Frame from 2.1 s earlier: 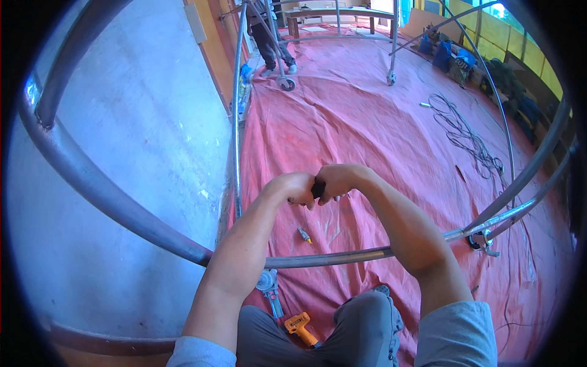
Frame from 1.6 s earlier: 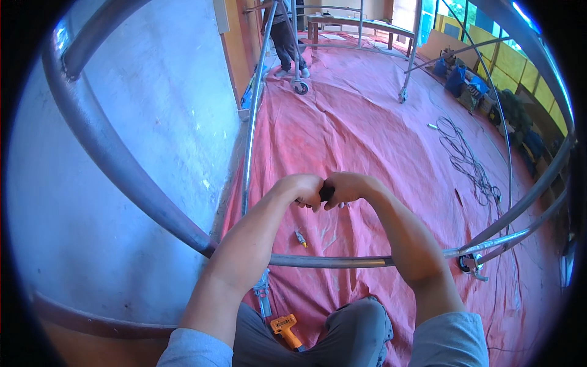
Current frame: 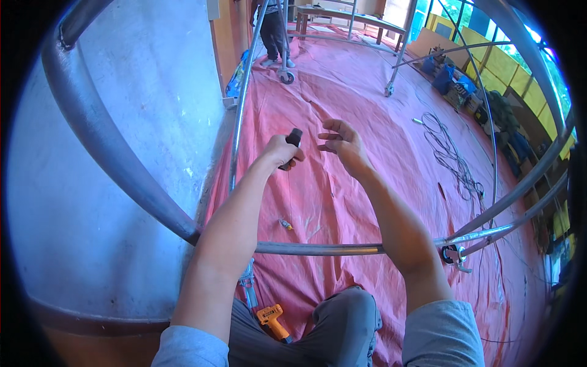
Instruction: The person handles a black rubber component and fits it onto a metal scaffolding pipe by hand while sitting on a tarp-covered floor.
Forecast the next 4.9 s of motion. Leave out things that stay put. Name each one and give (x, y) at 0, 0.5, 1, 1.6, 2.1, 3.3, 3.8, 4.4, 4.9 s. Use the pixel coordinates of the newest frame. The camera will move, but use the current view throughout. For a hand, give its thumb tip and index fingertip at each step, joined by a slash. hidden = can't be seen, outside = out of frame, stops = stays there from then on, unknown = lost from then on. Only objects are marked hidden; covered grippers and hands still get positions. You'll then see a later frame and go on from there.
black cylindrical string spool: (292, 147) (308, 142) (319, 146) (317, 149) (318, 150) (307, 136) (290, 131) (295, 130) (302, 134)
left hand: (302, 156)/(300, 151) (315, 158)/(312, 139) (319, 165)/(318, 140) (317, 170)/(314, 144) (320, 172)/(315, 145) (315, 153)/(305, 130) (306, 135)/(296, 128) (312, 131)/(303, 127) (319, 137)/(310, 129)
right hand: (329, 144)/(324, 124) (323, 148)/(317, 126) (328, 149)/(320, 127) (325, 151)/(314, 131) (327, 152)/(314, 128) (331, 147)/(321, 116) (328, 136)/(333, 105) (330, 134)/(337, 108) (325, 141)/(330, 113)

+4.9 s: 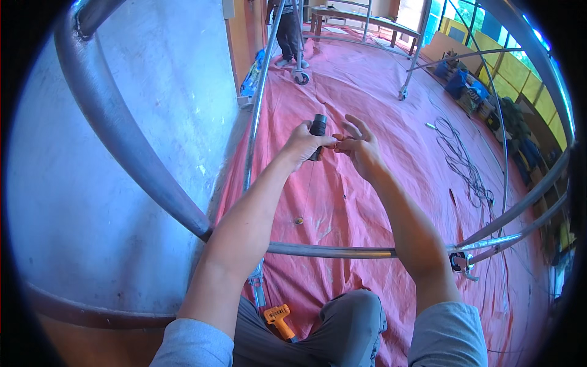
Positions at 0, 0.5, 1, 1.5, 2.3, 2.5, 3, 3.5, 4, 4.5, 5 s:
black cylindrical string spool: (317, 136) (329, 136) (331, 142) (331, 143) (321, 144) (323, 143) (329, 141) (335, 146) (337, 148) (344, 151) (345, 144)
left hand: (334, 139)/(325, 131) (333, 153)/(330, 127) (337, 161)/(335, 138) (336, 162)/(334, 138) (333, 161)/(328, 146) (333, 160)/(329, 146) (335, 159)/(329, 135) (341, 166)/(331, 137) (338, 167)/(330, 132) (343, 165)/(334, 131) (344, 156)/(333, 131)
right hand: (341, 144)/(345, 116) (342, 147)/(342, 121) (341, 147)/(336, 124) (343, 154)/(332, 126) (345, 152)/(333, 118) (346, 152)/(335, 118) (347, 151)/(337, 119) (346, 154)/(336, 124) (337, 167)/(331, 126) (343, 158)/(337, 123) (344, 155)/(338, 118)

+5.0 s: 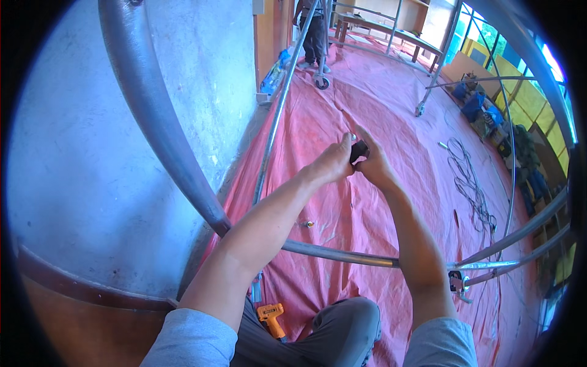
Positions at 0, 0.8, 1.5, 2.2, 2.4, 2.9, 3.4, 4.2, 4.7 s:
black cylindrical string spool: (358, 152) (325, 134) (319, 129) (317, 129) (318, 130) (326, 135) (330, 138) (340, 138) (332, 133)
brass and silver plumb bob: (308, 224) (306, 222) (304, 216) (305, 216) (305, 217) (303, 221) (306, 221) (293, 221) (326, 242)
left hand: (356, 164)/(347, 138) (339, 145)/(327, 130) (335, 133)/(325, 126) (334, 132)/(322, 124) (336, 134)/(324, 125) (339, 138)/(330, 130) (342, 142)/(333, 133) (350, 148)/(347, 139) (344, 142)/(341, 132)
right hand: (355, 163)/(354, 126) (360, 146)/(374, 114) (361, 143)/(375, 118) (354, 151)/(358, 134) (350, 151)/(354, 137) (345, 146)/(344, 139) (350, 149)/(349, 147) (339, 165)/(333, 166) (341, 158)/(337, 159)

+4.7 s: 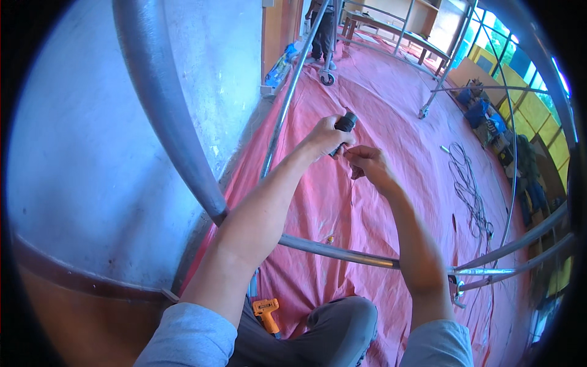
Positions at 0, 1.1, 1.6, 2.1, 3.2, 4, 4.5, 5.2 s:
black cylindrical string spool: (342, 130) (344, 146) (343, 155) (346, 159) (346, 155) (360, 168) (356, 165) (335, 171)
brass and silver plumb bob: (329, 239) (309, 227) (309, 227) (306, 228) hidden hidden hidden (313, 229)
left hand: (354, 140)/(351, 129) (340, 157)/(338, 146) (334, 167)/(339, 146) (341, 172)/(343, 147) (341, 168)/(337, 151) (344, 172)/(353, 151) (344, 182)/(363, 152) (330, 188)/(346, 165)
right hand: (350, 156)/(345, 157) (342, 164)/(338, 162) (350, 156)/(345, 152) (351, 150)/(348, 165) (372, 159)/(368, 151) (345, 183)/(351, 168) (345, 181)/(347, 169) (335, 186)/(338, 173)

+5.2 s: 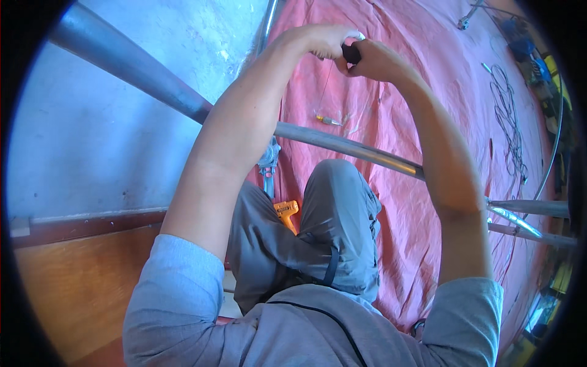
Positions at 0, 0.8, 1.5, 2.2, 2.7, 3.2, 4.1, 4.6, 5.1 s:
black cylindrical string spool: (351, 54) (343, 56) (340, 57) (346, 51) (334, 49) (344, 56) (346, 56) (342, 54) (347, 53)
brass and silver plumb bob: (327, 120) hidden hidden hidden hidden (347, 130) (346, 127) (345, 126) (336, 125)
left hand: (344, 73)/(364, 49) (340, 77)/(360, 53) (363, 43)/(367, 62) (352, 66)/(365, 41) (332, 59)/(344, 44) (347, 63)/(358, 43) (346, 74)/(358, 44) (338, 69)/(352, 46) (338, 63)/(348, 50)
right hand: (351, 71)/(356, 58) (345, 80)/(350, 64) (337, 79)/(347, 73) (349, 70)/(352, 59) (348, 64)/(349, 55) (343, 79)/(352, 74) (350, 73)/(351, 61) (347, 73)/(349, 60) (347, 71)/(347, 56)

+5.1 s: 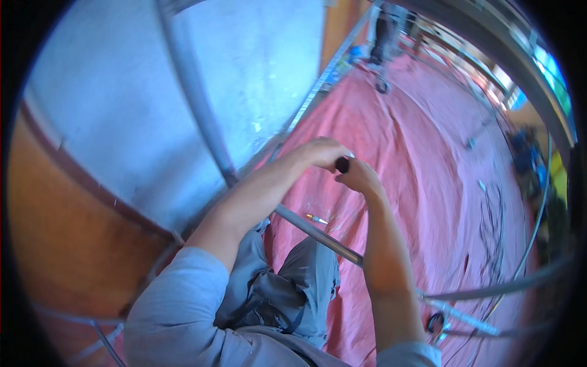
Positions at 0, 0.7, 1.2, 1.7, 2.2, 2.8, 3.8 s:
black cylindrical string spool: (342, 164) (339, 164) (338, 168) (347, 171) (353, 164) (356, 147) (350, 152)
brass and silver plumb bob: (316, 218) (318, 218) (315, 215) (307, 212) (304, 203) (322, 198) (318, 203)
left hand: (333, 170)/(344, 162) (332, 167)/(332, 163) (327, 174)/(333, 170) (337, 171)/(339, 170) (343, 162)/(351, 158) (347, 142)/(367, 130) (339, 149)/(355, 137)
right hand: (337, 178)/(342, 166) (331, 171)/(343, 167) (330, 179)/(343, 172) (334, 179)/(338, 179) (343, 175)/(349, 173) (346, 160)/(349, 159) (340, 165)/(344, 166)

